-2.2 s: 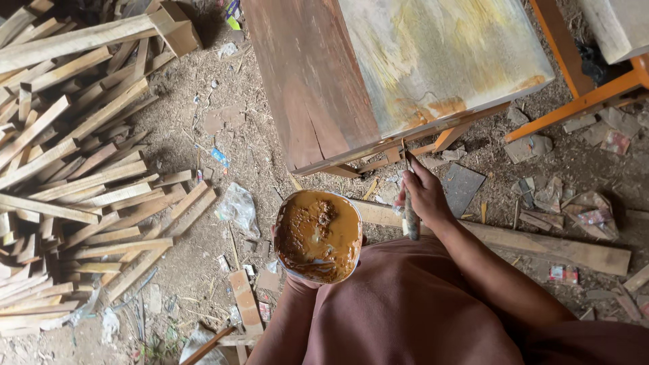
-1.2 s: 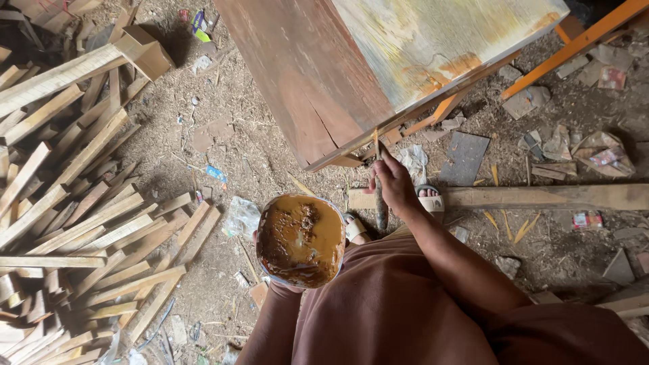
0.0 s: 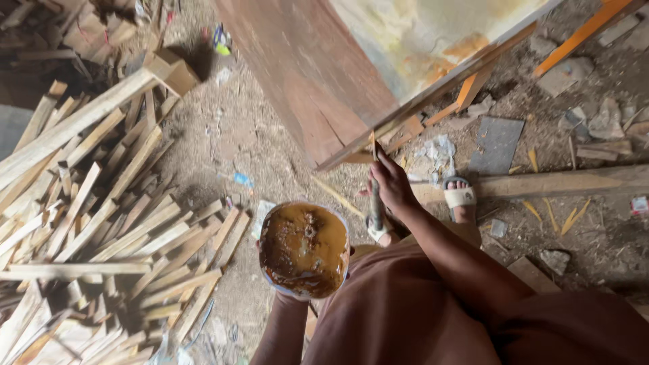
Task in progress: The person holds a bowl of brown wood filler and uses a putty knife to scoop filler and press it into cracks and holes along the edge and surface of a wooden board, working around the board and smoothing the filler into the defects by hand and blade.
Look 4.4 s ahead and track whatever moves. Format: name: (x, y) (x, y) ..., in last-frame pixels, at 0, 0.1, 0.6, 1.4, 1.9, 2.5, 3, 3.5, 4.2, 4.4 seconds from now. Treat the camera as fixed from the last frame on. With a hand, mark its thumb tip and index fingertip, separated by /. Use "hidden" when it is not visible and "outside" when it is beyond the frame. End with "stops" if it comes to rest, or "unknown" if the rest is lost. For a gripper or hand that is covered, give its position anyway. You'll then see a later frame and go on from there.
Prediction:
bowl of brown wood filler: (304, 249) (302, 249) (305, 251) (305, 236) (304, 216) (309, 216) (305, 224) stops
putty knife with stained handle: (375, 184) (394, 178) (419, 150) (430, 138) (425, 146) (405, 157) (445, 111) (431, 114) (471, 118) (467, 108)
left hand: (262, 243)/(295, 219) (261, 244)/(293, 219) (260, 244)/(291, 219) (259, 227)/(289, 202) (259, 204)/(295, 181) (268, 209)/(302, 187) (262, 213)/(293, 190) (260, 204)/(288, 180) (261, 208)/(285, 183) (260, 210)/(284, 185)
right hand: (372, 164)/(374, 140) (395, 151)/(396, 133) (431, 123)/(431, 105) (438, 105)/(430, 110) (431, 118)/(427, 105) (402, 127)/(395, 138) (434, 114)/(451, 81) (421, 119)/(431, 84) (469, 88)/(481, 60) (469, 78)/(486, 47)

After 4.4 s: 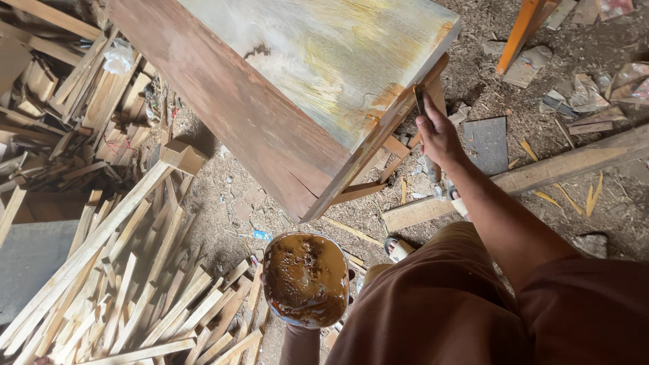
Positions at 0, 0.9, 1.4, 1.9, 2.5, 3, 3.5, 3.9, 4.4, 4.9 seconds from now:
bowl of brown wood filler: (306, 279) (314, 275) (324, 270) (331, 275) (330, 292) (314, 302) (329, 277) (324, 276) (319, 283) (323, 279)
putty knife with stained handle: (427, 140) (417, 167) (411, 167) (450, 177) (424, 211) (406, 217) (379, 309) (345, 288) (347, 284) (356, 274)
left hand: (265, 278)/(284, 248) (272, 273)/(295, 241) (280, 267)/(305, 236) (287, 280)/(312, 247) (291, 305)/(314, 269) (270, 311)/(297, 277) (291, 281)/(319, 256) (290, 289)/(312, 256) (287, 297)/(307, 264) (290, 295)/(312, 261)
right hand: (418, 116)/(425, 87) (406, 135)/(402, 122) (399, 145)/(401, 154) (433, 154)/(431, 170) (409, 189)/(404, 199) (395, 192)/(391, 200) (359, 303)/(361, 296) (361, 302)/(327, 290) (359, 299)/(329, 283) (368, 292)/(340, 270)

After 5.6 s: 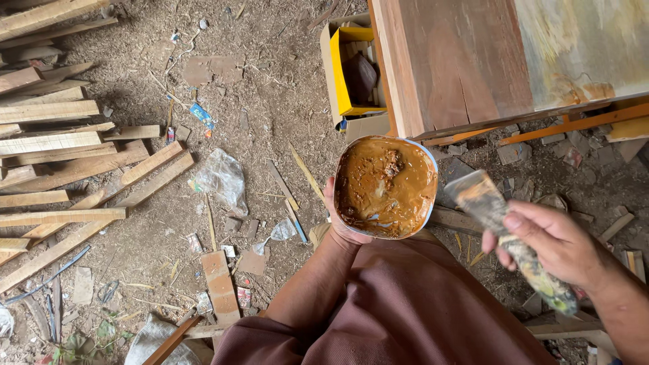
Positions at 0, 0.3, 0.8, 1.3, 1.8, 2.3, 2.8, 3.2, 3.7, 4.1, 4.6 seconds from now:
bowl of brown wood filler: (385, 188) (387, 188) (387, 186) (402, 190) (403, 186) (405, 178) (428, 126) (426, 101) (423, 88) (439, 91) (441, 90)
putty knife with stained handle: (510, 239) (479, 255) (517, 225) (514, 247) (484, 220) (495, 239) (491, 150) (484, 105) (495, 95) (511, 146) (487, 154)
left hand: (327, 177)/(380, 159) (327, 176)/(380, 160) (334, 176)/(383, 165) (351, 179)/(398, 168) (350, 175)/(399, 165) (352, 173)/(399, 159) (391, 144)/(394, 128) (399, 131)/(395, 117) (399, 121)/(399, 111) (407, 124)/(390, 96) (410, 125)/(394, 95)
right hand: (507, 220)/(479, 216) (471, 232)/(458, 246) (496, 205)/(497, 208) (469, 216)/(486, 232) (471, 223)/(471, 201) (486, 225)/(478, 210) (491, 128)/(480, 132) (480, 84)/(473, 93) (480, 74)/(472, 82) (480, 131)/(477, 143) (472, 133)/(463, 142)

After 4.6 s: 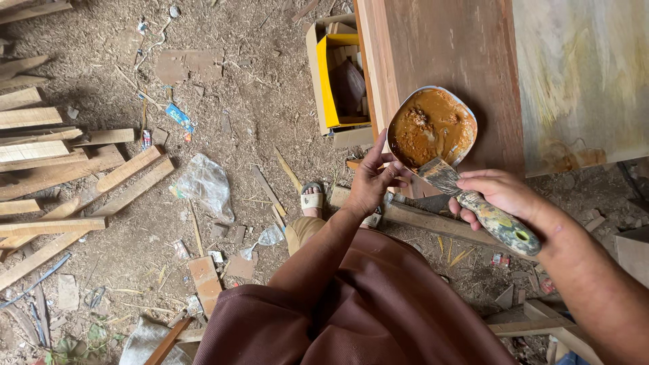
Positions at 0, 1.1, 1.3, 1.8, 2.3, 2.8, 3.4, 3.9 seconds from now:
putty knife with stained handle: (475, 205) (464, 185) (463, 184) (468, 187) (472, 187) (467, 188) (463, 189) (458, 188)
left hand: (398, 166)/(383, 129) (413, 175)/(381, 129) stops
right hand: (461, 182)/(451, 188) (434, 171)/(431, 152) (439, 171)/(438, 156) (441, 168)/(436, 160) (448, 167)/(441, 163) (454, 167)/(440, 167) (454, 165)/(439, 169) (450, 166)/(435, 171)

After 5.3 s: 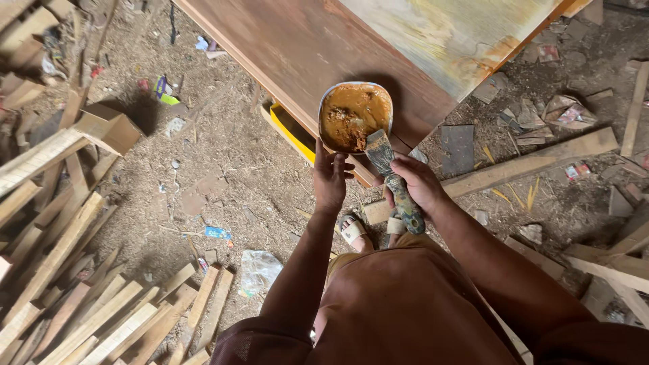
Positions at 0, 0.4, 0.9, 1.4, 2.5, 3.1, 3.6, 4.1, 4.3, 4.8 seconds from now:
bowl of brown wood filler: (356, 118) (349, 116) (337, 98) (323, 78) stops
putty knife with stained handle: (396, 182) (389, 183) (435, 188) (429, 190) (420, 181) (423, 191) (430, 212) (396, 197) (376, 192) (402, 194)
left hand: (342, 155)/(317, 138) (317, 148)/(296, 138) (311, 125)/(285, 113) (305, 108)/(279, 98) (354, 192)/(349, 147) (359, 195)/(356, 149) (355, 193)/(358, 149) (354, 165)/(353, 142) stops
right hand: (395, 163)/(380, 160) (391, 164)/(376, 162) (443, 168)/(426, 164) (441, 173)/(427, 160) (422, 171)/(418, 154) (414, 176)/(423, 156) (409, 188)/(414, 178) (405, 181)/(406, 163) (380, 175)/(395, 153) (410, 167)/(402, 153)

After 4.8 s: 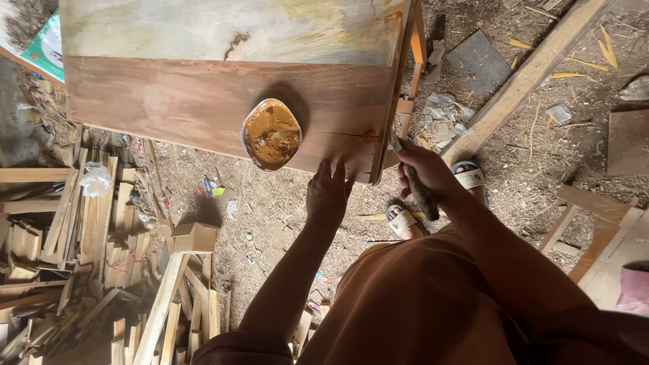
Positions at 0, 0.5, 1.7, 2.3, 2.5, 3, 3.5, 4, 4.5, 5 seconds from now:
putty knife with stained handle: (413, 177) (417, 195) (458, 157) (440, 151) (453, 161) (442, 174) (383, 192) (401, 187) (397, 201) (382, 201)
left hand: (352, 179)/(341, 159) (352, 177)/(340, 158) (369, 176)/(356, 157) (378, 180)/(366, 154) (378, 178)/(365, 153) (360, 165)/(353, 148) (341, 174)/(337, 147) (337, 176)/(337, 140) (335, 177)/(333, 146) (332, 181)/(329, 150)
right hand: (400, 151)/(391, 140) (404, 174)/(393, 157) (416, 143)/(412, 133) (412, 147)/(414, 117) (415, 155)/(418, 130) (428, 149)/(417, 151) (376, 166)/(376, 140) (390, 161)/(384, 140) (383, 177)/(375, 156) (367, 174)/(364, 152)

